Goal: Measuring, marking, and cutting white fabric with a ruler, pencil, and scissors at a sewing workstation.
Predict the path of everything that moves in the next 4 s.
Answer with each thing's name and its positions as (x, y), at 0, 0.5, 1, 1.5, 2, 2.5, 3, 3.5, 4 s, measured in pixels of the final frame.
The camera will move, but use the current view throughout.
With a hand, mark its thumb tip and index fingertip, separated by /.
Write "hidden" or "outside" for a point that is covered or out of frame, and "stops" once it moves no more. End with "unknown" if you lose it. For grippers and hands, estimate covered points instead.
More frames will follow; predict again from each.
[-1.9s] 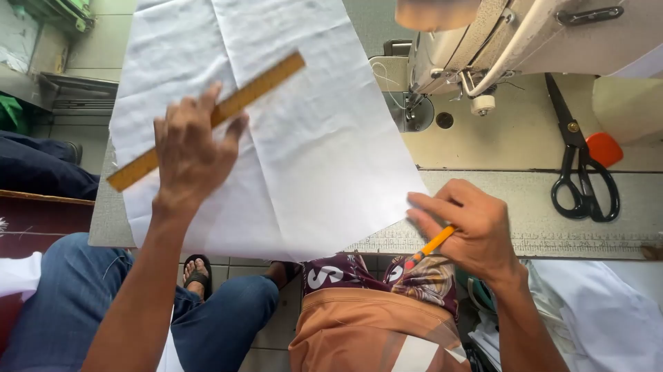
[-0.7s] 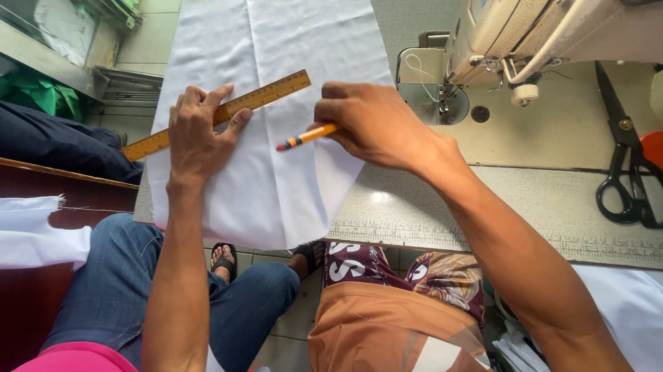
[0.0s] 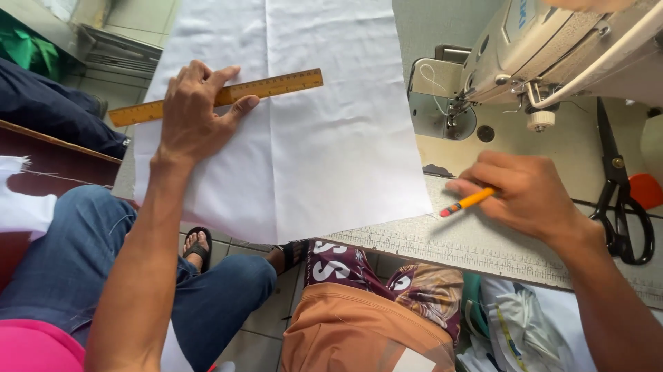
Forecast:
white fabric panel: (285, 109) (281, 89) (277, 106) (266, 110) (262, 113) (265, 121) (276, 121) (287, 121) (292, 133)
yellow ruler: (217, 98) (211, 101) (294, 306) (324, 255) (326, 251) (369, 329) (292, 295) (235, 155) (238, 159)
yellow pencil with pink eraser: (472, 199) (438, 202) (451, 196) (457, 193) (452, 196) (411, 222) (411, 230) (429, 228) (423, 225)
left hand: (256, 98)/(236, 71) (255, 112)/(231, 76) (155, 236)/(160, 225) (233, 230)/(232, 246) (385, 238)/(377, 239) (207, 174)/(251, 166) outside/(47, 6) (273, 151)/(261, 131) (275, 149)/(265, 130)
right hand: (453, 183)/(461, 188) (419, 178)/(421, 163) (431, 165)/(431, 154) (432, 167)/(437, 158) (429, 166)/(434, 160) (391, 213)/(373, 175) (394, 219)/(387, 195) (402, 204)/(395, 189) (403, 197)/(399, 180)

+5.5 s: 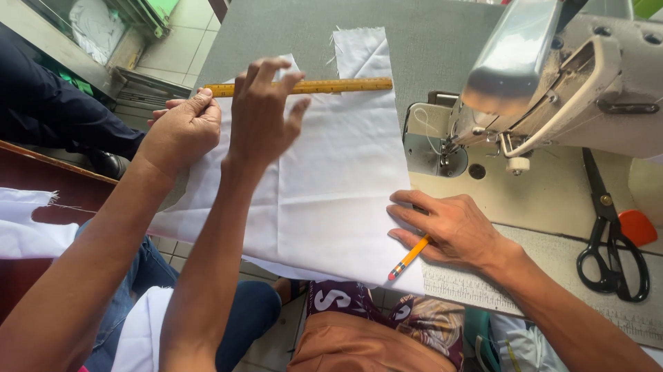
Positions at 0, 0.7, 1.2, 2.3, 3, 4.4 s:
left hand: (309, 103)/(305, 86) (323, 93)/(317, 79) (327, 92)/(317, 79) (324, 91)/(333, 77) stops

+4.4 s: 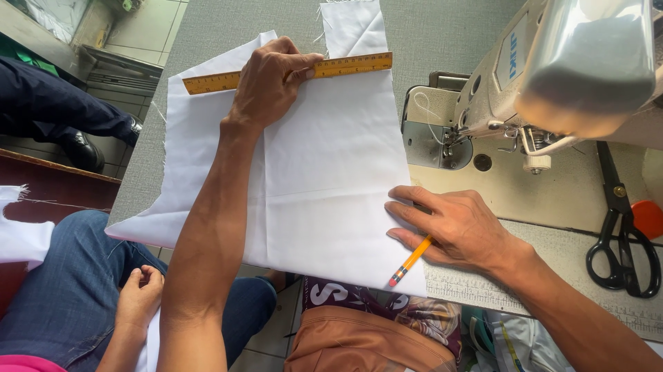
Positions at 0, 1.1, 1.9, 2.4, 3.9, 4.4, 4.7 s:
white fabric panel: (282, 162) (282, 162) (283, 149) (272, 127) (267, 117) (266, 127) (260, 154)
yellow ruler: (288, 72) (288, 72) (286, 54) (264, 3) (222, 96) (292, 220) (291, 230)
yellow pencil with pink eraser: (415, 256) (416, 256) (427, 251) (424, 263) (441, 225) (424, 284) (428, 282)
left hand: (309, 70)/(322, 57) (305, 69)/(324, 55) (308, 45)/(318, 29) (282, 3)/outside (272, 98)/(261, 73) (319, 213)/(334, 195) (315, 226)/(332, 207)
right hand: (391, 232)/(392, 210) (393, 231)/(395, 209) (398, 231)/(400, 205) (391, 272)/(389, 216) (424, 195)/(418, 189) (409, 249)/(410, 243) (417, 247)/(415, 239)

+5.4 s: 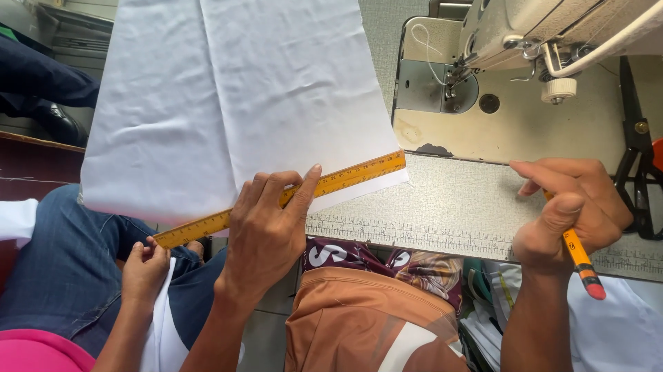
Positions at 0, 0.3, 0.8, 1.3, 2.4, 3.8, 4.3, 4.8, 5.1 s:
yellow ruler: (279, 200) (280, 201) (280, 202) (278, 202) (277, 201) (285, 202) (238, 158) (199, 149) (207, 159)
yellow pencil with pink eraser: (572, 243) (578, 229) (461, 241) (405, 243) (396, 241) (481, 250) (480, 245) (487, 247) (486, 246)
left hand: (289, 192)/(317, 166) (293, 192)/(315, 166) (290, 198)/(317, 169) (296, 195)/(316, 168) (289, 196)/(316, 169) (294, 198)/(320, 166) (260, 150)/(274, 123) (225, 129)/(233, 109) (235, 147)/(239, 125)
right hand: (578, 198)/(518, 161) (625, 221)/(537, 163) (392, 205)/(393, 192) (344, 207)/(353, 210) (335, 204)/(347, 211) (433, 200)/(432, 182) (434, 198)/(434, 175) (438, 199)/(436, 171) (438, 198)/(438, 171)

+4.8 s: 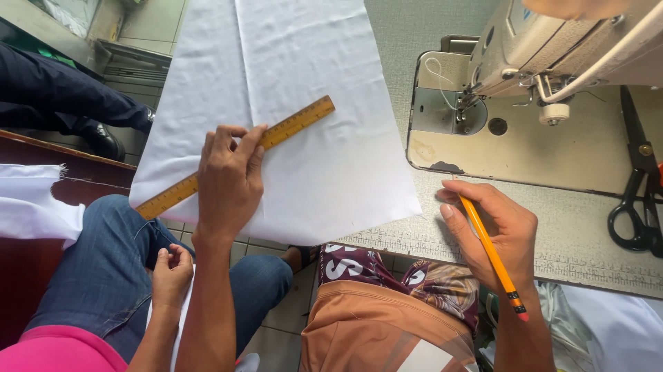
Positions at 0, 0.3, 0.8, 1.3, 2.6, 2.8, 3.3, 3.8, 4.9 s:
yellow ruler: (235, 158) (240, 167) (289, 236) (289, 241) (297, 237) stops
yellow pencil with pink eraser: (491, 251) (491, 251) (490, 249) (487, 253) (485, 250) (485, 250) (510, 256) (484, 259) (541, 262)
left hand: (258, 142)/(265, 125) (265, 157)/(271, 139) (323, 228)/(325, 204) (320, 231)/(323, 209) (326, 230)/(330, 208) (326, 229)/(330, 208) (325, 228)/(333, 208) stops
right hand: (446, 206)/(444, 182) (446, 206)/(446, 181) (446, 207)/(447, 185) (443, 207)/(444, 186) (441, 207)/(442, 187) (441, 207)/(442, 188) (458, 202)/(451, 187) (421, 221)/(430, 232) (482, 210)/(483, 204)

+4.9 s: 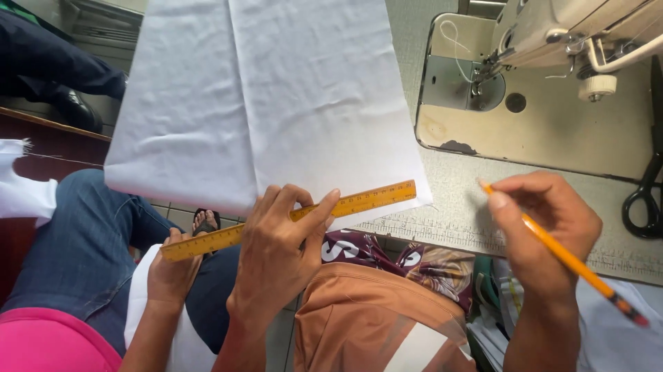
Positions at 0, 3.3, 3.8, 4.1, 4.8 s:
white fabric panel: (264, 98) (289, 71) (282, 85) stops
yellow ruler: (290, 220) outside stops
yellow pencil with pink eraser: (562, 253) outside outside outside hidden
black tailor's scissors: (655, 165) (655, 165) outside (624, 206) (486, 266)
left hand: (323, 214)/(338, 189) (291, 43)/outside (284, 38)/outside (284, 45)/outside (293, 48)/outside
right hand: (498, 194)/(499, 188) outside (633, 215)/outside (621, 290)/(635, 210) (513, 344)/(495, 282)

